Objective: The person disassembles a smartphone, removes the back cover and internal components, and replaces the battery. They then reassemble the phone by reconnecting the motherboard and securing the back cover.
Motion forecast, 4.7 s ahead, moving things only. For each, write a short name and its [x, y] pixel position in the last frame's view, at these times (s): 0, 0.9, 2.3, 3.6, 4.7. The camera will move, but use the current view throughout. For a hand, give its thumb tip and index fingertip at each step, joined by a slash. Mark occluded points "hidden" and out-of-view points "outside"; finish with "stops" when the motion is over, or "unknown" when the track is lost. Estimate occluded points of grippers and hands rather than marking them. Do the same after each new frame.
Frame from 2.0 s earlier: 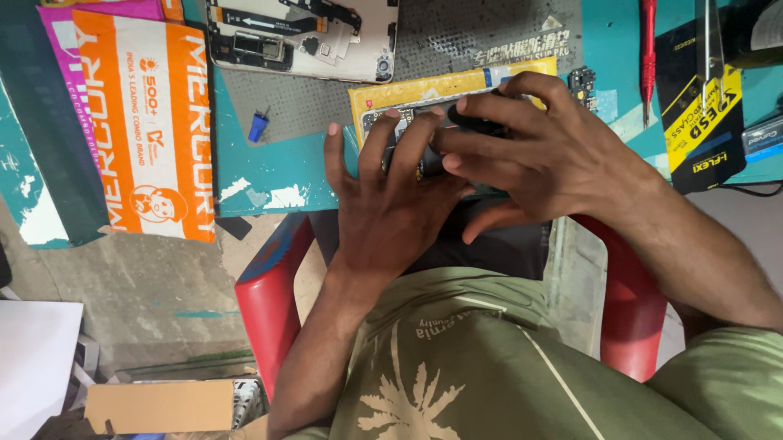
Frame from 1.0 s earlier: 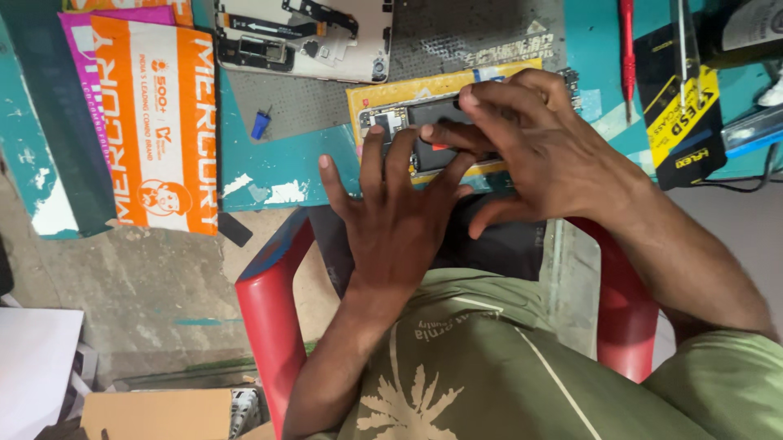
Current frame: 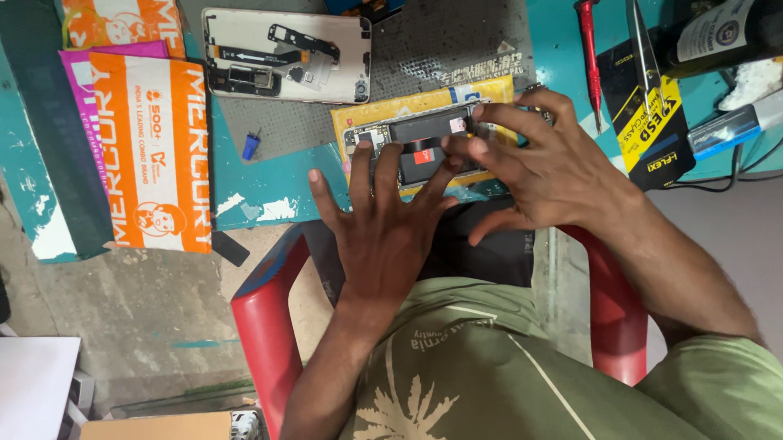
opened smartphone with battery: [420, 147] [429, 157] [431, 142] [442, 145] [469, 133]
left hand: [451, 198]/[447, 159] [466, 203]/[461, 167] [477, 195]/[467, 148] [463, 208]/[464, 157] [365, 198]/[359, 180]
right hand: [477, 247]/[470, 133] [466, 236]/[449, 153] [477, 225]/[462, 131] [499, 231]/[558, 116] [591, 123]/[588, 48]

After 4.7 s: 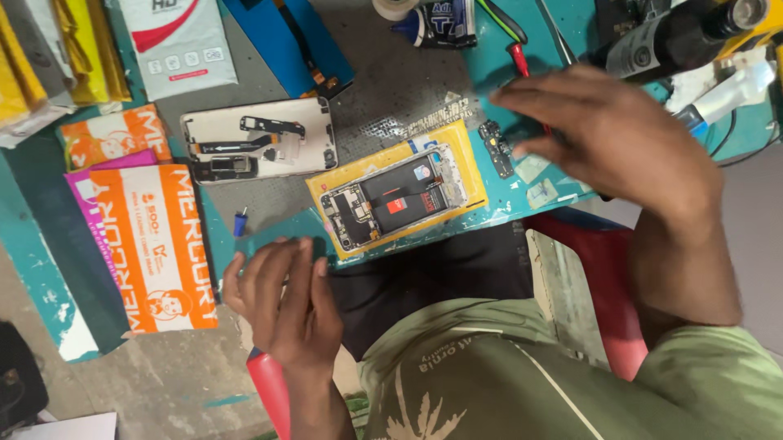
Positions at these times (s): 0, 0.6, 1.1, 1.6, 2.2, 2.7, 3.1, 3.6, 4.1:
small black circuit board: [495, 148] [495, 148] [470, 169] [439, 177] [430, 175] [424, 173] [430, 176] stops
opened smartphone with battery: [394, 199] [394, 199] [377, 186] [370, 191] stops
left hand: [324, 252]/[313, 239] [393, 235]/[388, 211] [399, 216]/[389, 183] [414, 228]/[376, 175] [417, 232]/[376, 176] [417, 232]/[371, 173] stops
right hand: [521, 148]/[497, 87] [501, 188]/[490, 98] [488, 205]/[486, 113] [473, 220]/[458, 116] [466, 218]/[448, 113] [459, 213]/[446, 114] [460, 210]/[452, 167] [459, 208]/[453, 175] [456, 207]/[451, 176]

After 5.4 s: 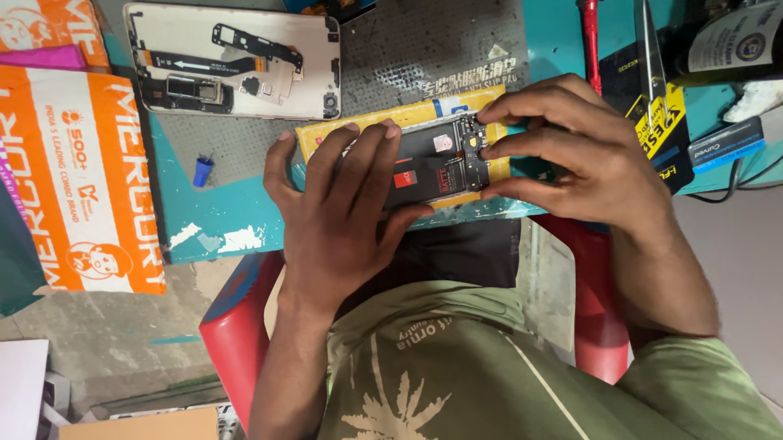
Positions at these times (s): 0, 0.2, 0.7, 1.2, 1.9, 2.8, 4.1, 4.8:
black flex ribbon cable: [202, 65] [202, 65] [202, 65] [202, 65] [202, 65] [202, 65] [403, 149] [412, 156]
opened smartphone with battery: [396, 165] [396, 165] [396, 167] [394, 167] [393, 169] [372, 190] [368, 179] [385, 177]
left hand: [432, 208]/[390, 134] [432, 209]/[390, 134] [430, 212]/[388, 136] [431, 212]/[386, 136] [427, 213]/[386, 137] [307, 216]/[270, 180] [350, 214]/[322, 170] [371, 218]/[352, 169]
right hand: [489, 195]/[489, 148] [488, 193]/[486, 145] [492, 187]/[479, 153] [480, 179]/[481, 154] [480, 189]/[476, 145] [307, 118]/[287, 95] [476, 145]/[469, 122] [477, 154]/[467, 130]

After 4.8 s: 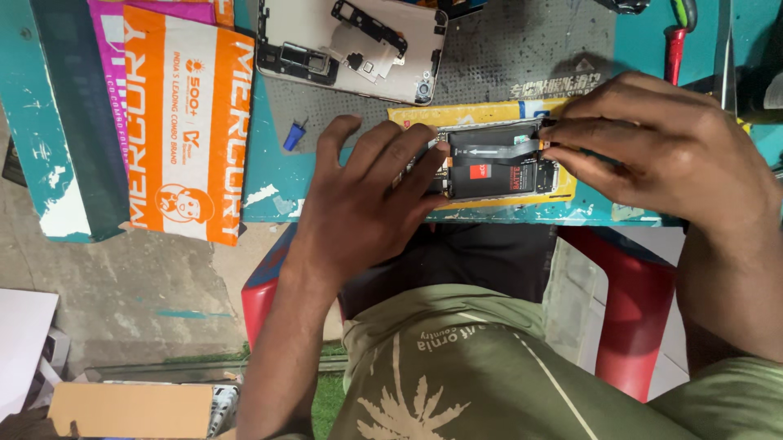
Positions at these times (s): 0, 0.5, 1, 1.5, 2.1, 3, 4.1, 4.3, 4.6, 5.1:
small black circuit board: [547, 169] [547, 169] [547, 169] [547, 169] [547, 169] [550, 136] hidden hidden [551, 152] [540, 152]
black flex ribbon cable: [494, 150] [496, 154] [495, 147] [502, 145] [531, 134] hidden hidden hidden hidden hidden
opened smartphone with battery: [475, 163] [478, 164] [478, 163] [483, 158] [495, 148] [499, 144] hidden hidden [507, 144] [489, 150]
left hand: [442, 203]/[439, 153] [446, 211]/[443, 157] [463, 214]/[440, 155] [461, 204]/[451, 149] [520, 195]/[529, 132] [530, 192]/[536, 127] [498, 155]/[471, 153] [512, 158]/[487, 152] [499, 161]/[487, 150] [499, 194]/[526, 133]
right hand: [554, 158]/[553, 133] [555, 157]/[554, 135] [551, 151]/[554, 132] [557, 153]/[558, 131] [557, 152]/[570, 133] [547, 178]/[557, 144] [553, 178]/[569, 153] [558, 179]/[568, 153] [554, 186]/[560, 149] [545, 192]/[551, 162]

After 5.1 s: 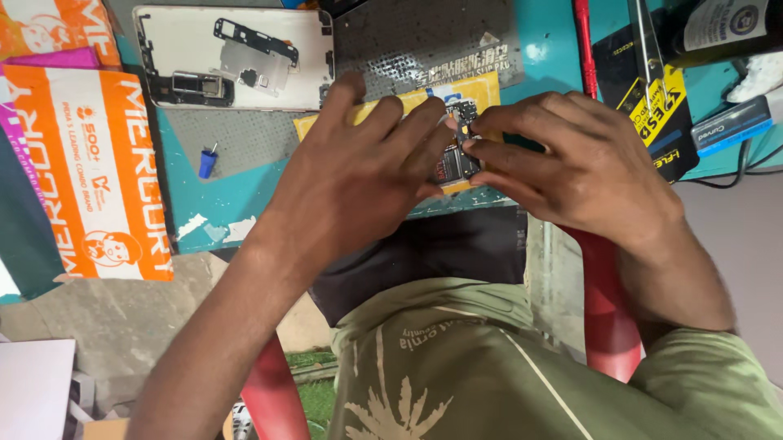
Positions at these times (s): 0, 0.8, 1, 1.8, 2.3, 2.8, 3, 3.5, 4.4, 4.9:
black flex ribbon cable: hidden [427, 142] [430, 140] [435, 138] [435, 140] [439, 144] [440, 146] [395, 138] [395, 136] [421, 136]
left hand: [433, 191]/[443, 125] [433, 178]/[426, 126] [431, 179]/[424, 126] [434, 179]/[429, 125] [432, 181]/[426, 131] [433, 179]/[427, 130] [432, 180]/[426, 131] [451, 198]/[450, 158] [460, 192]/[468, 150] [456, 197]/[456, 162]
right hand: [481, 180]/[478, 149] [479, 165]/[480, 142] [485, 162]/[484, 141] [479, 173]/[474, 148] [484, 184]/[476, 156] [480, 182]/[486, 152] [481, 183]/[488, 152] [484, 180]/[489, 155] [476, 186]/[492, 139] [480, 186]/[491, 141]

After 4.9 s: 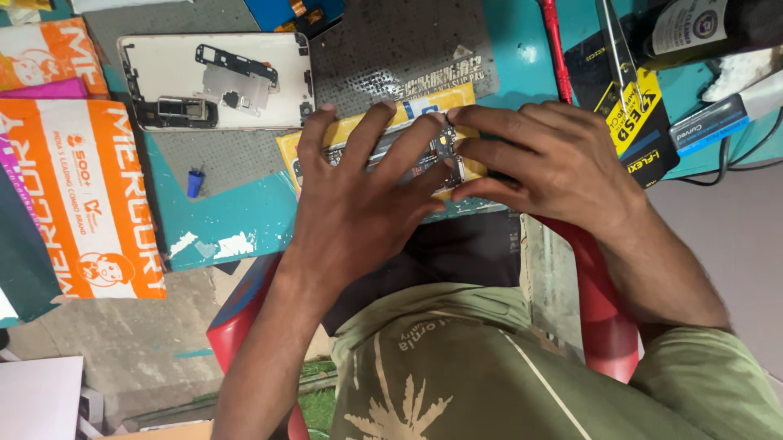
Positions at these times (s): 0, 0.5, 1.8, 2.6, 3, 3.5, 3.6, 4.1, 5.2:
small black circuit board: [445, 144] [452, 144] [451, 156] [446, 159] [448, 161] [450, 162] [448, 159] [437, 165] [437, 165]
opened smartphone with battery: [379, 161] [384, 160] [395, 167] [390, 172] [397, 171] [393, 172] [390, 171] [380, 183] [363, 192]
left hand: [439, 205]/[436, 171] [436, 207]/[444, 168] [419, 218]/[460, 113] [404, 226]/[441, 104] [421, 235]/[478, 135] [412, 238]/[437, 117] [401, 242]/[402, 123] [355, 234]/[303, 175] [276, 242]/[236, 245]
right hand: [462, 193]/[469, 149] [462, 194]/[475, 152] [462, 186]/[470, 150] [461, 186]/[467, 146] [462, 190]/[485, 156] [465, 188]/[470, 150] [464, 189]/[471, 150] [461, 197]/[471, 155] [494, 174]/[518, 152]

